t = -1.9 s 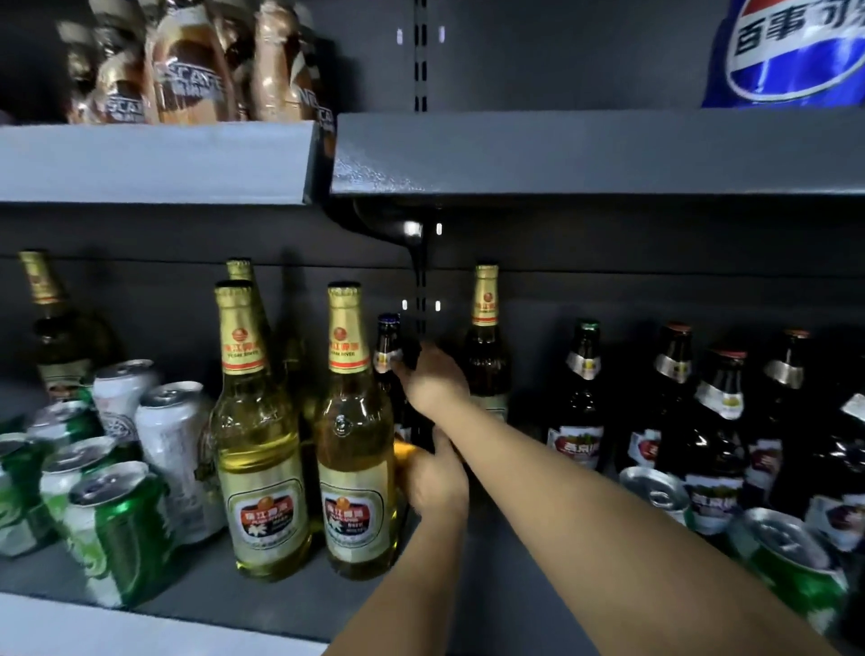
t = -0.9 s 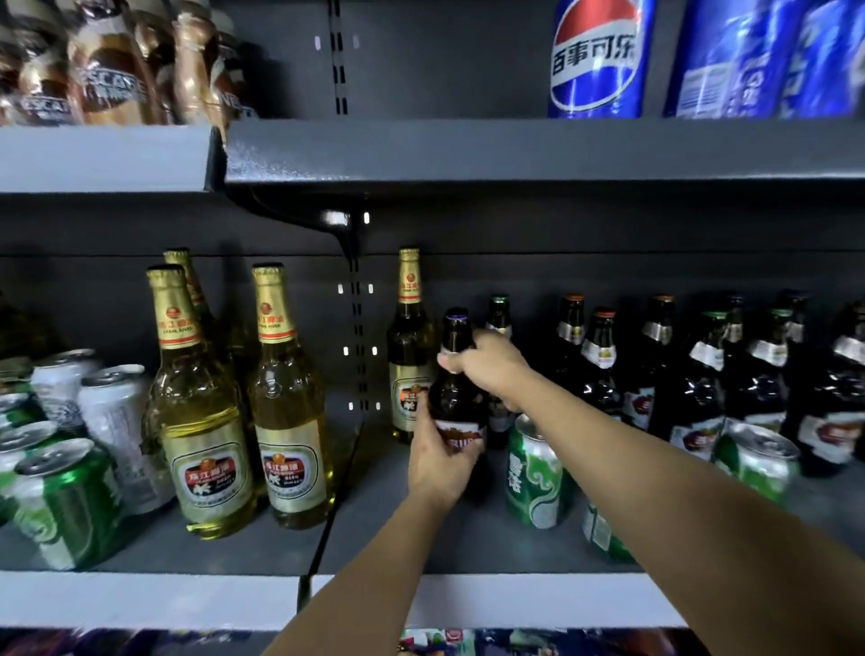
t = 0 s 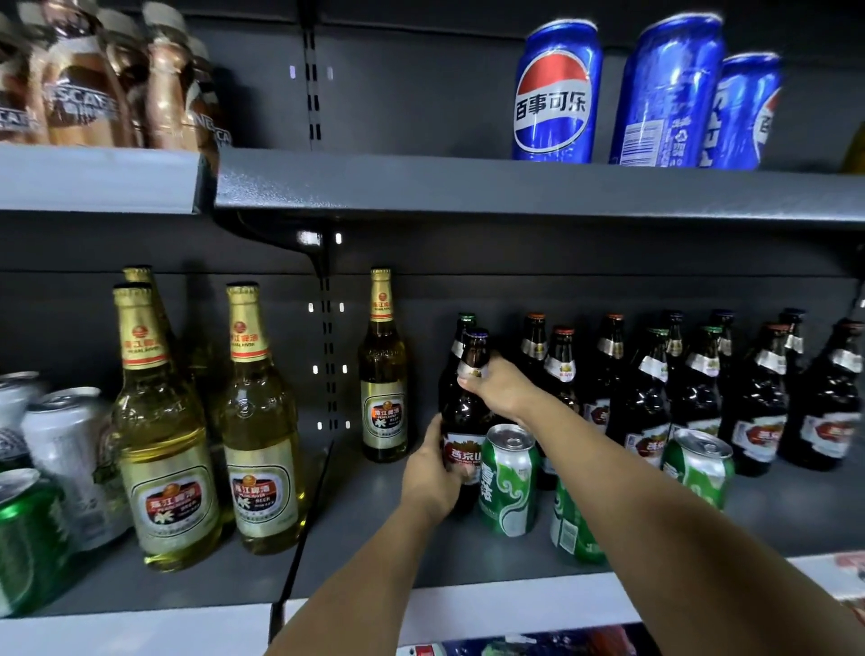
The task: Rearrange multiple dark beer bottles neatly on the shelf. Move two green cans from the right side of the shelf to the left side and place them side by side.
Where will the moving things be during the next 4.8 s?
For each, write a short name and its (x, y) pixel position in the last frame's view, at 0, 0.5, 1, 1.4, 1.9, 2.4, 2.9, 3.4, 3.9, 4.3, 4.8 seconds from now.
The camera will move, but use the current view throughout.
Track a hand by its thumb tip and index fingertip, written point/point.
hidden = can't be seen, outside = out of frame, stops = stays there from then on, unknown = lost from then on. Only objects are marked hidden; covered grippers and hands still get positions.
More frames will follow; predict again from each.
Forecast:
green beer can: (508, 480) (508, 480) (510, 489) (491, 492) outside hidden hidden hidden outside outside outside
green beer can: (581, 514) (581, 514) (596, 511) (591, 511) (255, 639) outside outside outside outside outside outside
left hand: (465, 470)/(438, 413) (469, 494)/(457, 459) (546, 467)/(502, 418) (513, 459)/(467, 420) (214, 569)/(139, 541) outside unknown
right hand: (453, 381)/(462, 379) (488, 486)/(505, 426) (565, 406)/(587, 406) (546, 472)/(578, 434) (213, 583)/(278, 497) outside outside outside outside outside outside

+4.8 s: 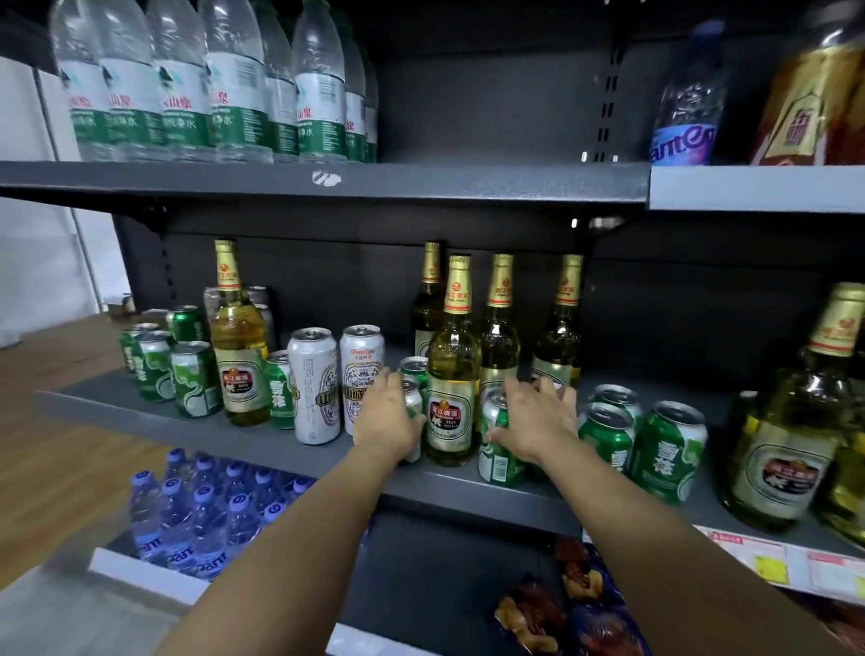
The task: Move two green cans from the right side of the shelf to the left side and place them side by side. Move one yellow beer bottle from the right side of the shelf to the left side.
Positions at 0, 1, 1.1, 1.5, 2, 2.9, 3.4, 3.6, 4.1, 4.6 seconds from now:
yellow beer bottle: (238, 338) (242, 337) (247, 333) (246, 327) (207, 348) hidden hidden hidden outside outside
left hand: (423, 411)/(398, 370) (252, 393)/(217, 369) (258, 391)/(225, 366) (257, 383)/(231, 360) (230, 442)/(199, 396) unknown
right hand: (482, 425)/(503, 381) (219, 329)/(273, 309) (213, 331)/(271, 307) (206, 333)/(252, 308) (141, 376)/(208, 334) unknown

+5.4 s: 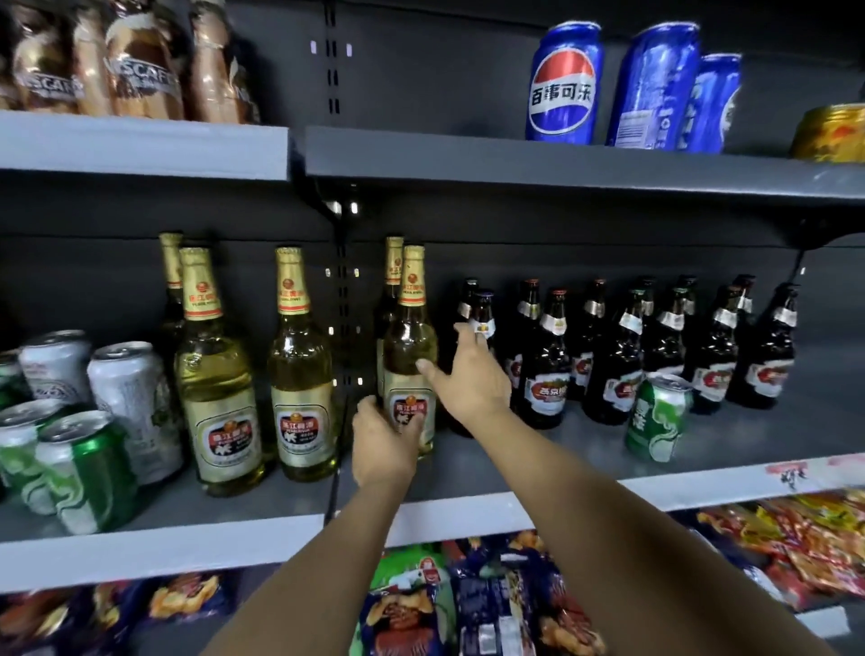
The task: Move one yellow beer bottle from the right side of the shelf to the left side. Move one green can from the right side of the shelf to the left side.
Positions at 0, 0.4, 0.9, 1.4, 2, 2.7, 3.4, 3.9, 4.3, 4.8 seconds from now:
green beer can: (658, 417) (661, 419) (664, 421) (578, 423) outside outside outside outside outside outside
left hand: (421, 413)/(381, 400) (542, 417)/(519, 400) (553, 445)/(520, 425) (479, 487)/(439, 466) outside outside unknown
right hand: (419, 357)/(456, 320) (622, 363)/(662, 349) (644, 406)/(695, 369) (536, 418)/(576, 379) outside/(44, 541) outside outside outside outside outside

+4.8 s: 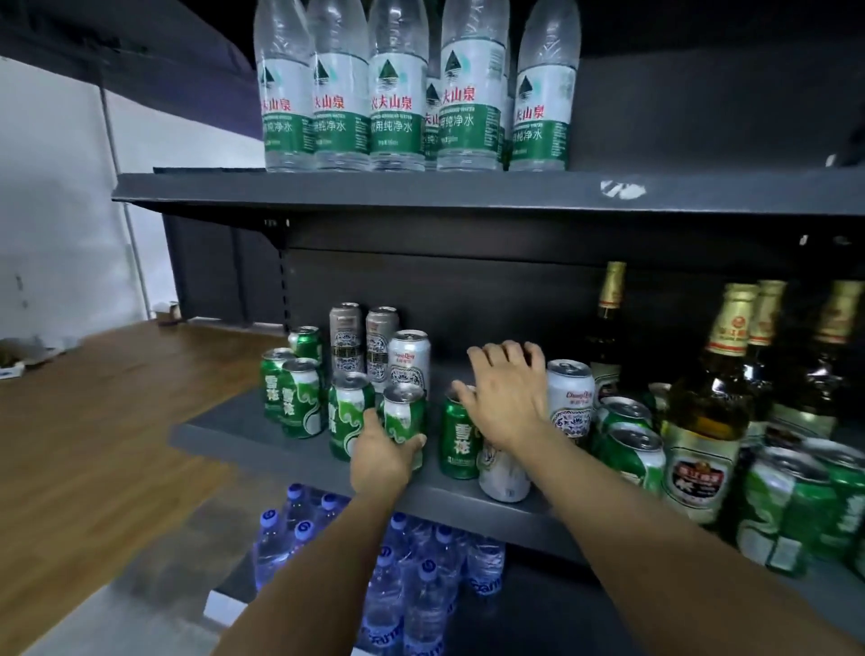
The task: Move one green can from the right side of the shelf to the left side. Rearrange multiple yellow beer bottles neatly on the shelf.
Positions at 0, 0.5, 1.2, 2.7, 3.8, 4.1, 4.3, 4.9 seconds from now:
left hand: (420, 435)/(377, 418) (539, 470)/(519, 449) unknown
right hand: (454, 375)/(470, 348) (585, 410)/(591, 383) unknown

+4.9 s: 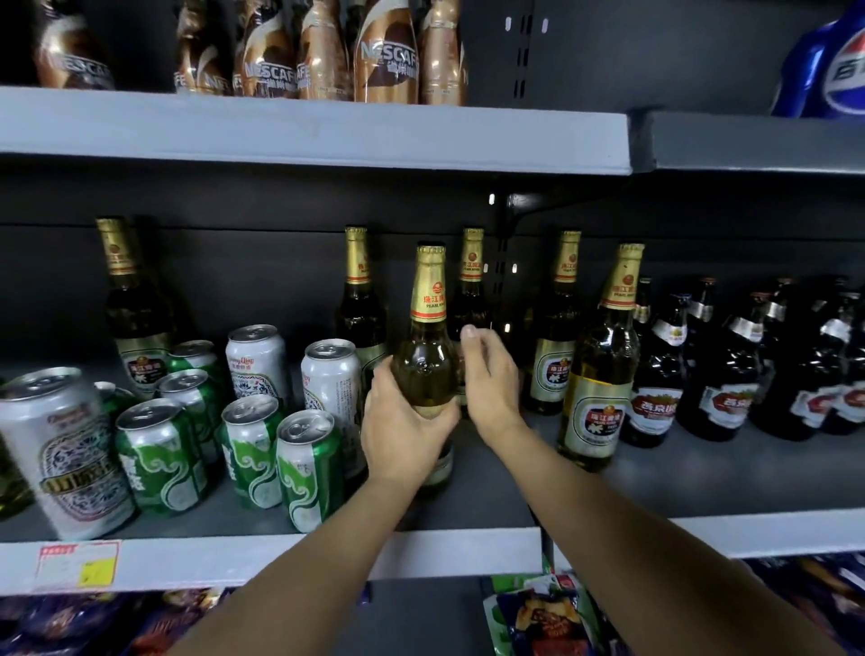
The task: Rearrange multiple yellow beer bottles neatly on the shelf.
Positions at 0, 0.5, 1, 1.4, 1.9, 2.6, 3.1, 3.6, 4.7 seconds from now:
yellow beer bottle: (426, 372) (485, 371) (479, 366) (473, 362) (485, 362) (485, 362) (474, 363) (479, 357) (478, 351)
green beer can: hidden (395, 411) (406, 421) (410, 451) (480, 463) (724, 442) (718, 434) (723, 443) (723, 443)
green beer can: (309, 469) (309, 469) (309, 469) (309, 469) (309, 469) (309, 469) (309, 469) (309, 469) (357, 464)
tall white beer can: (334, 399) (334, 399) (334, 399) (334, 399) (334, 399) (334, 399) (334, 399) (334, 399) (434, 430)
left hand: (460, 402)/(404, 361) (509, 403)/(463, 350) (414, 416)/(418, 363) (428, 420)/(412, 379) (504, 437)/(483, 382) (605, 395)/(584, 336) (497, 427)/(450, 386) (496, 419)/(455, 378) (401, 443)/(350, 410)
right hand: (466, 326)/(457, 341) (458, 357)/(484, 342) (449, 347)/(497, 336) (444, 360)/(497, 337) (535, 411)/(537, 385) (684, 443)/(751, 445) (690, 413)/(748, 396) (569, 371)/(648, 342) (422, 384)/(467, 340)

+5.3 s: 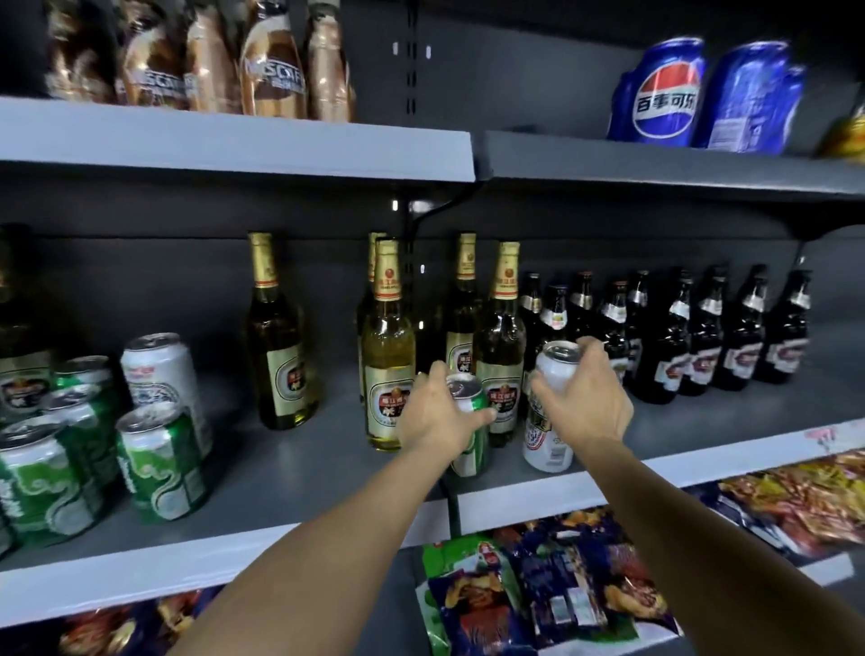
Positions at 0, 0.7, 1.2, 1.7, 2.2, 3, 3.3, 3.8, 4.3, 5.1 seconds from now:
yellow beer bottle: (372, 311) (372, 311) (372, 311) (372, 311) (372, 311) (379, 322) (361, 325) (365, 324) (358, 321) (340, 313)
yellow beer bottle: (388, 352) (388, 352) (388, 352) (388, 352) (388, 352) (400, 351) (399, 350) (392, 350) (387, 350) (359, 339)
yellow beer bottle: (277, 335) (277, 335) (275, 336) (298, 337) (305, 333) (303, 325) stops
left hand: (495, 406)/(451, 378) (377, 363)/(359, 345) (285, 323)/(250, 310) (292, 340)/(288, 311) (303, 334)/(283, 301) (395, 323)/(384, 303) (383, 318)/(364, 302) (383, 317)/(364, 300) (350, 288)/(360, 301) (421, 313)/(418, 315)
right hand: (536, 368)/(580, 340) (375, 334)/(376, 296) (291, 385)/(326, 346) (280, 384)/(325, 354) (291, 355)/(315, 339) (363, 393)/(418, 371) (363, 392)/(417, 370) (357, 394)/(410, 369) (353, 392)/(404, 368) (494, 279)/(529, 285)

